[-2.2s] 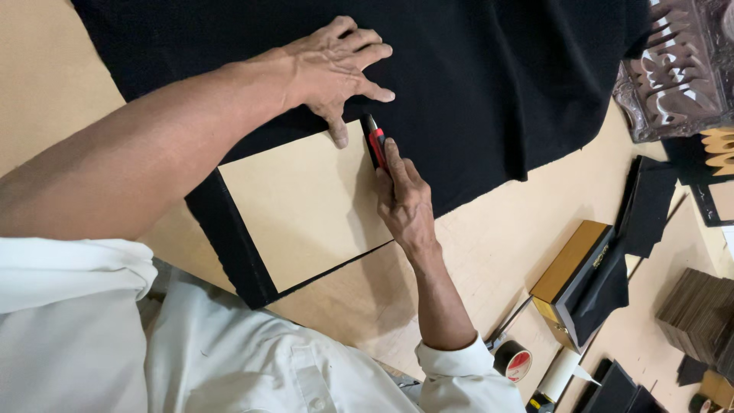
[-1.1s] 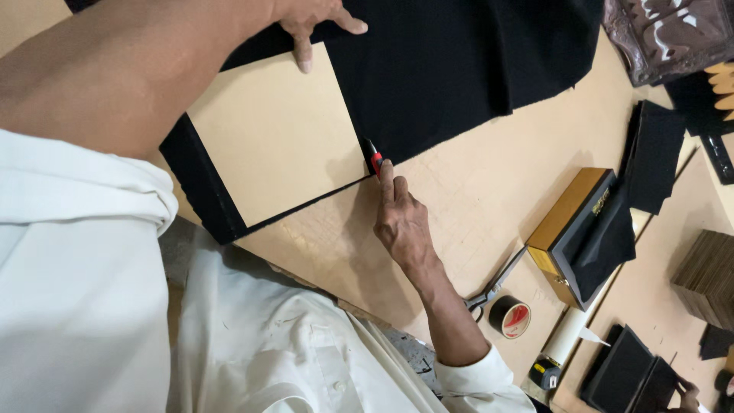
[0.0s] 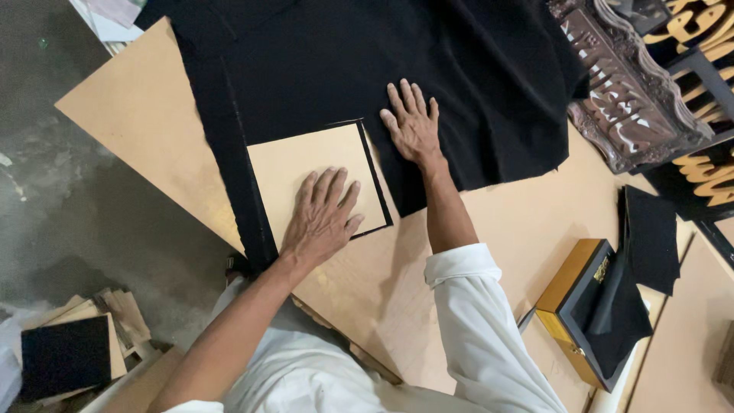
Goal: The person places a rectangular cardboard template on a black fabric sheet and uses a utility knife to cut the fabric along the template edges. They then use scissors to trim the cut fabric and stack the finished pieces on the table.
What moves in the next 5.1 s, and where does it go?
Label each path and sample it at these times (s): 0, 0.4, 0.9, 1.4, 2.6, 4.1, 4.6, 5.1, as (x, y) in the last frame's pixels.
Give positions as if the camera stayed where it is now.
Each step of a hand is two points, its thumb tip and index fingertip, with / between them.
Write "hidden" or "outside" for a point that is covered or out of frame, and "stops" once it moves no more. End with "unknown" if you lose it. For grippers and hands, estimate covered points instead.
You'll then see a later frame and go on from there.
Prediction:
large black fabric sheet: (384, 63) (376, 57) (365, 70) (365, 70) (365, 70) (408, 153) (405, 148) (410, 147)
large metal scissors: (525, 320) (525, 320) (525, 320) (525, 320) (525, 320) (299, 321) (288, 300) (286, 301)
left hand: (362, 218)/(354, 182) (361, 219)/(354, 183) (344, 203)/(338, 172) (244, 117)/(222, 110) (187, 210)/(182, 203) (248, 274)/(253, 264) stops
right hand: (383, 111)/(391, 83) (391, 94)/(398, 70) (384, 166)/(397, 141) (332, 253)/(358, 228) (400, 306)/(425, 298) (306, 367)/(327, 368) (298, 326)/(309, 342) (291, 328)/(306, 348)

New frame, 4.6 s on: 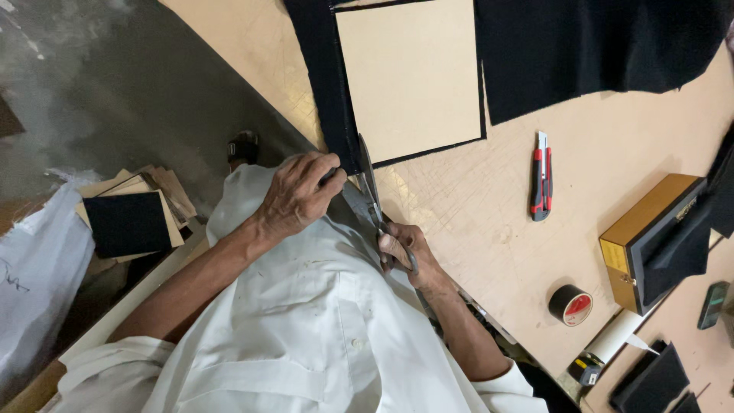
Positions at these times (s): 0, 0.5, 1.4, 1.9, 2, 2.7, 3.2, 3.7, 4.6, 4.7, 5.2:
large black fabric sheet: (550, 40) (558, 40) outside outside outside outside outside outside outside stops
large metal scissors: (377, 212) (373, 214) (370, 185) (365, 179) (363, 173) (356, 168) (355, 163) (355, 148) (410, 226) (404, 228) (363, 184)
left hand: (335, 177)/(338, 172) (336, 178)/(339, 172) (329, 175)/(332, 168) (324, 175)/(325, 168) (323, 172)/(326, 166) (310, 165)/(313, 161) (302, 170)/(309, 164) (310, 180)/(313, 173) (333, 87)/(341, 32) (336, 100)/(345, 32) (309, 129)/(305, 116)
right hand: (383, 238)/(383, 251) (371, 238)/(381, 256) (371, 204)/(379, 229) (366, 199)/(373, 227) (365, 194)/(371, 223) (366, 191)/(362, 219) (351, 186)/(359, 213) (346, 169)/(358, 196) (400, 270)/(398, 274) (392, 265)/(393, 272) (360, 209)/(373, 236)

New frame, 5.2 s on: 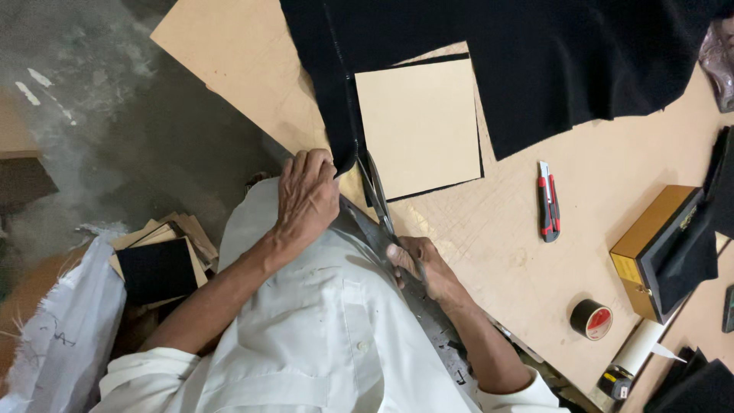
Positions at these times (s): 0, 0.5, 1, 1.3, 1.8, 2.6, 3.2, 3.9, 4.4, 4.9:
large black fabric sheet: (510, 40) (510, 29) (505, 19) (499, 14) (501, 4) (498, 1) outside (516, 11) outside outside
large metal scissors: (387, 224) (374, 176) (372, 168) (367, 164) (367, 150) (364, 143) (360, 127) (474, 244) (401, 234) (304, 198)
left hand: (335, 179)/(332, 170) (333, 180)/(327, 173) (322, 186)/(320, 173) (321, 188)/(320, 175) (318, 192)/(315, 180) (311, 200)/(308, 188) (303, 199)/(299, 190) (395, 214)/(393, 165) (308, 125)/(310, 88) (296, 83)/(294, 79)
right hand: (387, 247)/(398, 269) (375, 196)/(384, 226) (376, 186)/(384, 219) (366, 179)/(378, 212) (369, 165)/(379, 200) (358, 162)/(377, 192) (356, 144)/(376, 178) (471, 278)/(447, 277) (374, 260)/(376, 275) (272, 215)/(269, 241)

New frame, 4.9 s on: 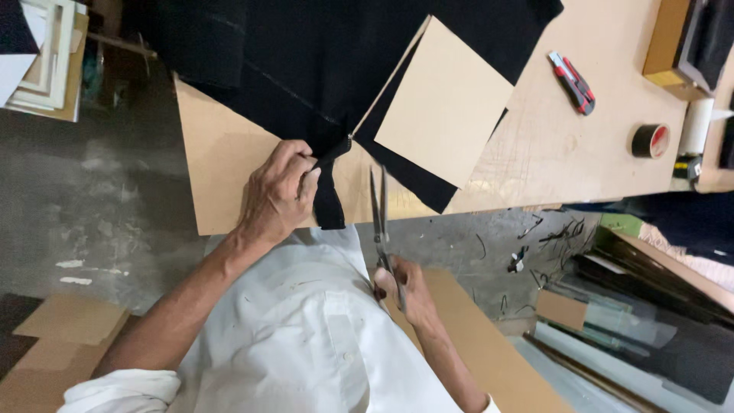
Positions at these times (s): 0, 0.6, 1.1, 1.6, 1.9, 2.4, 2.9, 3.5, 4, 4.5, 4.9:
cardboard template: (444, 106) (444, 106) (444, 106) (436, 104) (433, 105) (412, 119) (411, 116) (413, 114) (416, 120) (376, 127) (359, 127)
large black fabric sheet: (321, 46) (291, 31) (572, 10) stops
large metal scissors: (381, 239) (464, 237) (579, 146) (601, 138) stops
square black fabric piece: (413, 172) (413, 172) (413, 172) (413, 172) (413, 172) (413, 172) (413, 172) (413, 172) (413, 172) (472, 110) (425, 117)
left hand: (316, 170)/(311, 168) (251, 130)/(250, 117) (396, 198)/(390, 181) (440, 181)/(404, 166) (442, 172)/(405, 159) (410, 179)/(372, 171) (395, 177)/(372, 165) (406, 175)/(376, 164) (398, 184)/(367, 172) (359, 185)/(347, 181) (337, 145)/(327, 141)
right hand: (376, 273)/(379, 283) (428, 260)/(432, 269) (547, 167)/(561, 180) (492, 81)/(489, 51) (484, 74)/(479, 50) (464, 96)/(463, 70) (464, 89)/(462, 75) (469, 86)/(463, 67) (474, 87)/(468, 71) (476, 94)/(491, 74) (438, 107)/(448, 87)

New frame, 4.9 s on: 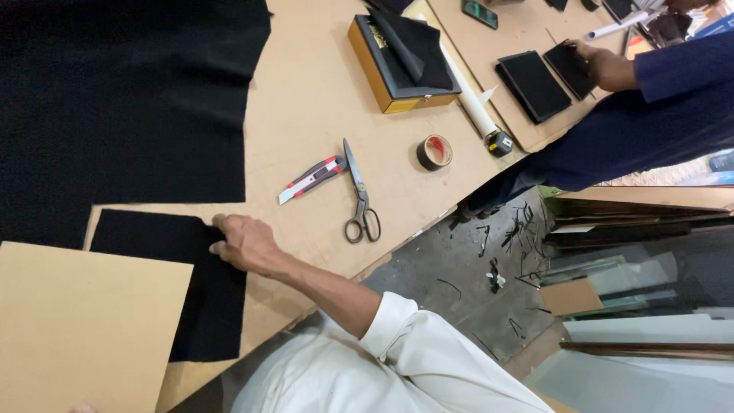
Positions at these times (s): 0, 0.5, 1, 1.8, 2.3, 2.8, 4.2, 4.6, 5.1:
cardboard template: (86, 338) (136, 284) (206, 266) outside (258, 232) (342, 181) (332, 212) stops
large black fabric sheet: (120, 103) (120, 103) (120, 103) (120, 103) (120, 103) (19, 182) (62, 184) (39, 158) (15, 223)
red and black utility knife: (314, 178) (314, 178) (314, 178) (312, 117) (323, 109) stops
square black fabric piece: (195, 270) (303, 141) (414, 61) stops
left hand: (64, 373)/(39, 381) (141, 308)/(122, 305) (239, 319)/(214, 317) outside (238, 291)/(240, 279) (60, 373)/(54, 365) (196, 192)/(187, 182) (159, 228)/(125, 242) outside
right hand: (211, 250)/(216, 227) (325, 87)/(316, 66) (436, 37)/(472, 16) (323, 129)/(311, 115) (308, 187)/(295, 175) (389, 169)/(383, 156) (322, 188)/(319, 148) (252, 175)/(243, 128) (246, 162)/(229, 148)

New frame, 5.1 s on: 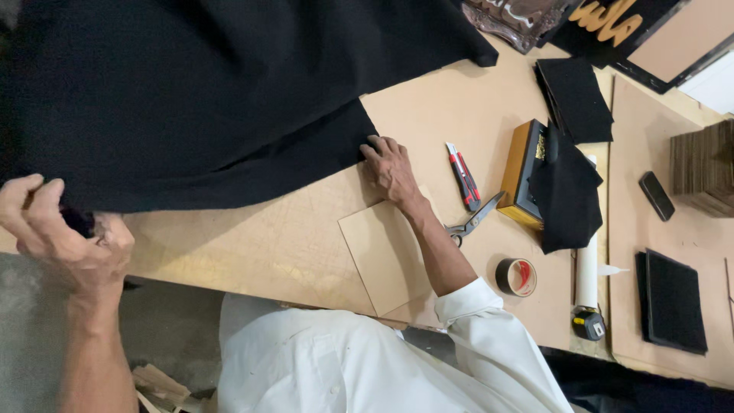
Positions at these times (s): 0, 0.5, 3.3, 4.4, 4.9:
cardboard template: (392, 255) (392, 255) (451, 211) (246, 190) (246, 191)
large black fabric sheet: (206, 92) (204, 143) (287, 107) stops
left hand: (80, 218)/(62, 190) (51, 291)/(57, 270) (354, 131)/(356, 128) (208, 237)/(204, 229) (208, 241)/(204, 232)
right hand: (367, 166)/(365, 147) (401, 197)/(396, 192) (502, 233)/(503, 210) (315, 198)/(307, 180) (314, 197)/(310, 174)

